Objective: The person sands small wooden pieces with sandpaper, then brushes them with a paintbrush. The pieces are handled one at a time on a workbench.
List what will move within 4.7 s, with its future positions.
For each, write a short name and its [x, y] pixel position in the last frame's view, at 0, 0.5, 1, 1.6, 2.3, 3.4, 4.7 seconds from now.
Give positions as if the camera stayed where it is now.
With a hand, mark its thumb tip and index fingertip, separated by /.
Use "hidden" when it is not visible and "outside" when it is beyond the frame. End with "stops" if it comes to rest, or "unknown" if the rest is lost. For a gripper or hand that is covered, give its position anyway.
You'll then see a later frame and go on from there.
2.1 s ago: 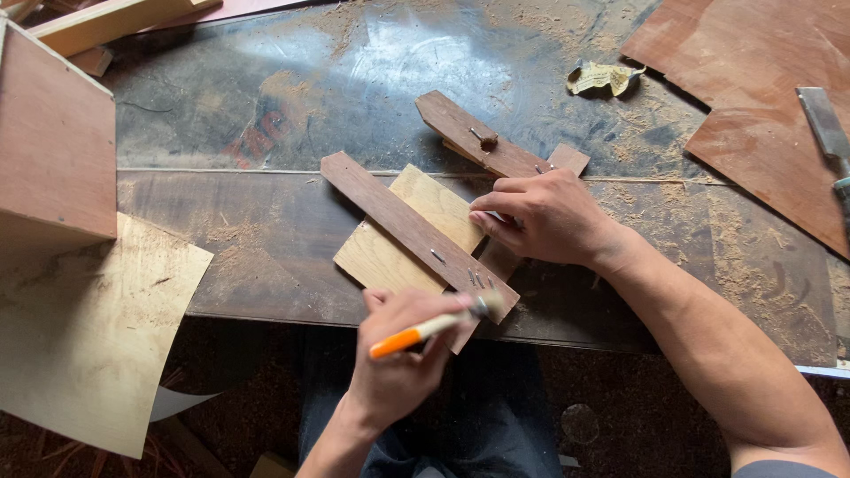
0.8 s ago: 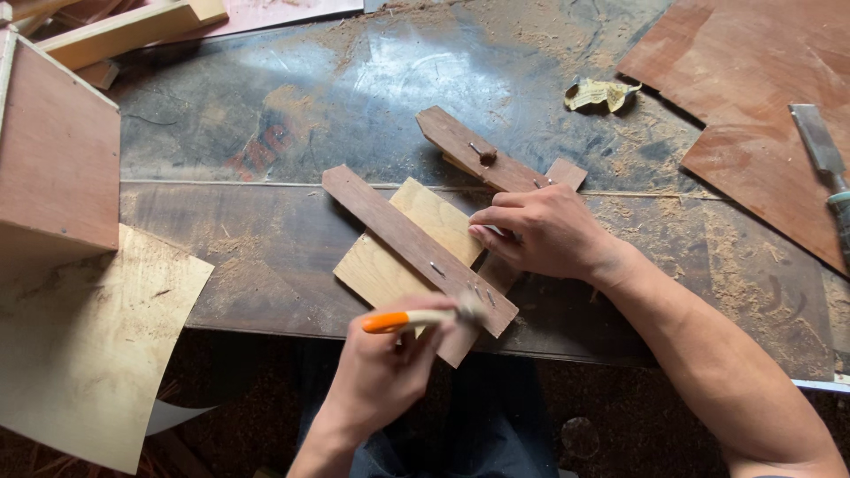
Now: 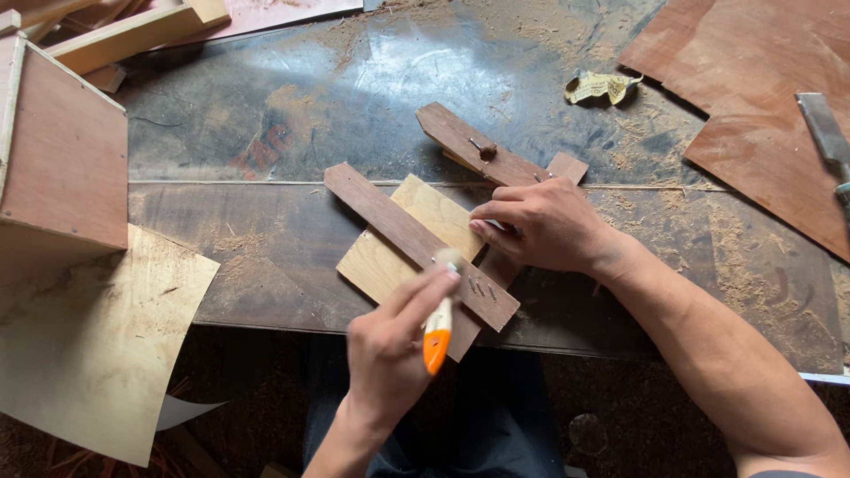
orange-handled paintbrush: [441, 312] [453, 358] [375, 300] [337, 288] [380, 308] [419, 297] [336, 196]
left hand: [448, 305]/[453, 273] [478, 364]/[486, 338] [398, 307]/[399, 289] [359, 296]/[362, 286] [390, 320]/[396, 312] [428, 313]/[431, 303] [350, 190]/[341, 185]

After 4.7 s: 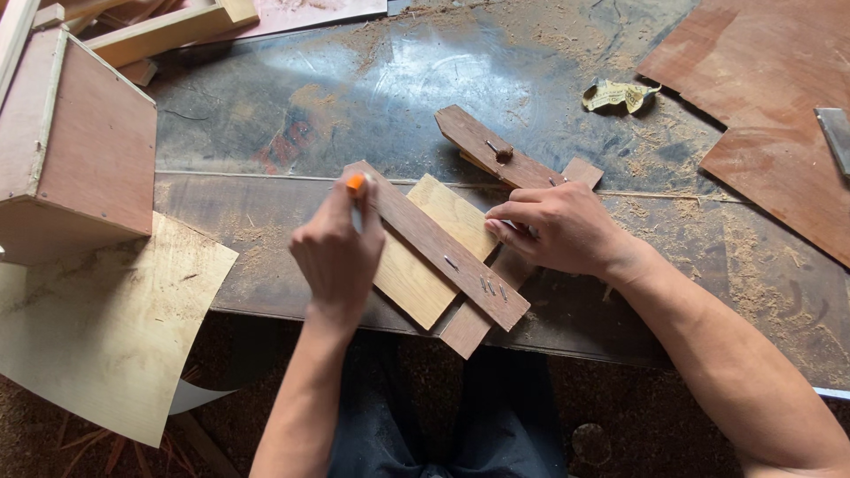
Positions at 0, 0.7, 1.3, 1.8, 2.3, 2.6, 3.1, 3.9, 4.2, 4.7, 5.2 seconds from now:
orange-handled paintbrush: [356, 194] [402, 202] [486, 229] [493, 214] [567, 169] [612, 150] [613, 141] [555, 171] [568, 163] [570, 149] [574, 163]
wooden welcome sign: [465, 231] [465, 232] [466, 232] [466, 232] [459, 224] [460, 227] [436, 223] [430, 229] [433, 244] [439, 261] [440, 261]
left hand: [369, 188]/[361, 183] [419, 197]/[415, 192] [499, 241]/[499, 240] [476, 217]/[471, 204] [534, 310]/[468, 225] [519, 322]/[466, 247] [459, 326]/[433, 248] [434, 334]/[425, 257] [416, 355]/[426, 273] [408, 370]/[431, 289] [433, 372]/[431, 292]
right hand: [492, 227]/[491, 224] [502, 207]/[498, 205] [519, 182]/[516, 183] [498, 234]/[492, 187] [557, 169]/[564, 178] [605, 129]/[609, 155] [606, 121]/[605, 135] [544, 174]/[543, 167] [557, 171]/[555, 164] [564, 156]/[558, 155] [574, 153]/[564, 164]

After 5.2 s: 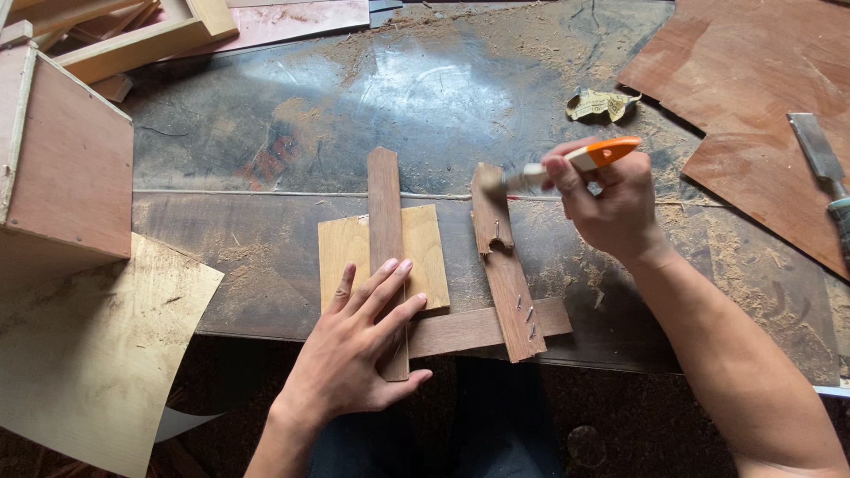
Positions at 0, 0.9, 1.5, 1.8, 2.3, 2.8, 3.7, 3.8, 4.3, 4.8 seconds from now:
orange-handled paintbrush: [560, 166] [624, 104] [590, 158] [561, 157] [544, 178] [533, 207] [557, 169] [554, 167] [563, 172] [571, 166]
wooden welcome sign: [433, 268] [286, 148] [403, 187] [399, 201] [398, 204] [400, 212] [401, 194] stops
left hand: [431, 380]/[425, 299] [201, 262]/[258, 268] [307, 220]/[324, 254] [330, 224]/[310, 217] [371, 251]/[345, 215] [374, 257]/[347, 219] [375, 238]/[348, 201] stops
right hand: [560, 157]/[550, 167] [623, 116]/[625, 89] [598, 122]/[581, 154] [565, 139]/[552, 154] [543, 163]/[535, 182] [531, 178]/[526, 198] [549, 144]/[546, 167] [547, 142]/[548, 172] [552, 143]/[553, 176] [564, 136]/[560, 167]

